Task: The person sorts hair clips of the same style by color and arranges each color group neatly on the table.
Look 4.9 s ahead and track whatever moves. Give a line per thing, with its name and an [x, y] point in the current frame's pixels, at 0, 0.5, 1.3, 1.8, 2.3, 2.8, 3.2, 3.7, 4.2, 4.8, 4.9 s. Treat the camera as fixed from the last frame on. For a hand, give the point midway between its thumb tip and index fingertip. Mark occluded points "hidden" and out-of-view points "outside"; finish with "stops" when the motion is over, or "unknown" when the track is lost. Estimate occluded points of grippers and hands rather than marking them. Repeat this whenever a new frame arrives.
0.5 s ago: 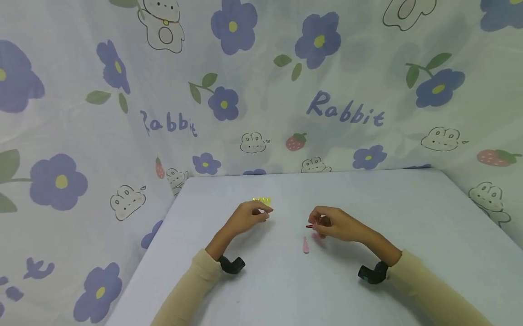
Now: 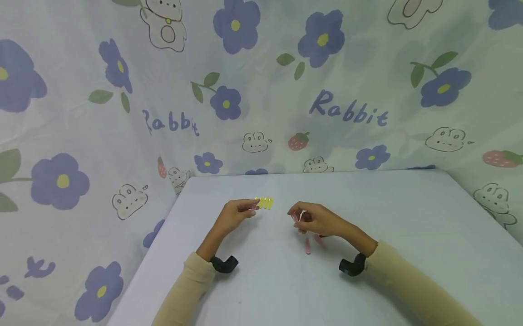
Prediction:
pink hair clip: [256, 207] [250, 208] [253, 218] [253, 217] stops
pink hair clip: [295, 219] [277, 211] [263, 218] [265, 218] [265, 216] [265, 215] [261, 215] stops
left hand: [252, 209] [247, 209] [252, 220] [250, 218] stops
right hand: [287, 224] [269, 216] [256, 222] [259, 221] [258, 220] [257, 218] stops

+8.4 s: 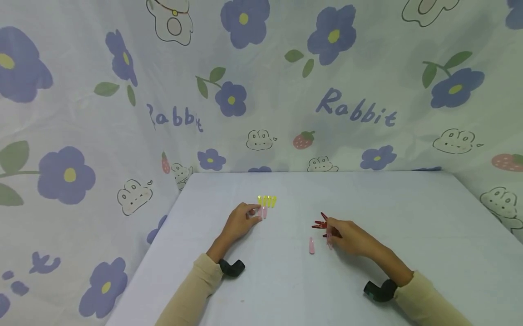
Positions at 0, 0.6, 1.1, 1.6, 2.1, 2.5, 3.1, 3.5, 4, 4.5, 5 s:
pink hair clip: [329, 235] [325, 225] [315, 221] [304, 216] [293, 210] [284, 207] [273, 206] [270, 208] stops
right hand: [325, 242] [319, 225] [307, 221] [295, 218] [285, 212] [276, 210] [266, 208] [263, 210] stops

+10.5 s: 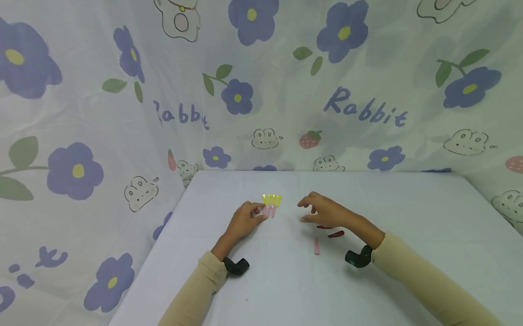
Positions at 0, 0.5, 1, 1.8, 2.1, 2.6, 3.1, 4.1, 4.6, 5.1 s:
pink hair clip: [316, 246] [316, 246] [317, 247] [315, 248] [314, 248] [311, 241] [309, 225] [288, 212] [285, 210] [282, 210]
right hand: [296, 216] [309, 234] [312, 251] [311, 252] [312, 253] [309, 245] [301, 230] [280, 216] [277, 213] [275, 214]

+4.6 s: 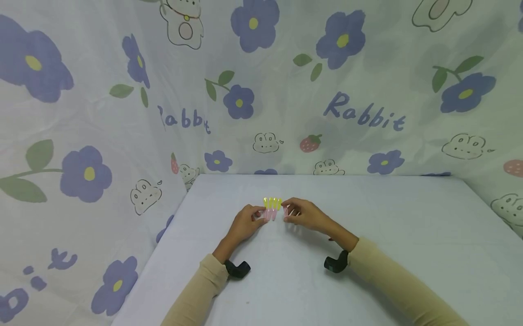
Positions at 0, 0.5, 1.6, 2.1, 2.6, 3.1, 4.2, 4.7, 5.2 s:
left hand: [261, 217] [262, 217] [261, 216] [261, 216] [261, 215] [261, 215] [294, 211] [319, 221] [330, 231]
right hand: [278, 215] [276, 216] [272, 216] [271, 216] [271, 216] [270, 215] [327, 212] [340, 229] [340, 239]

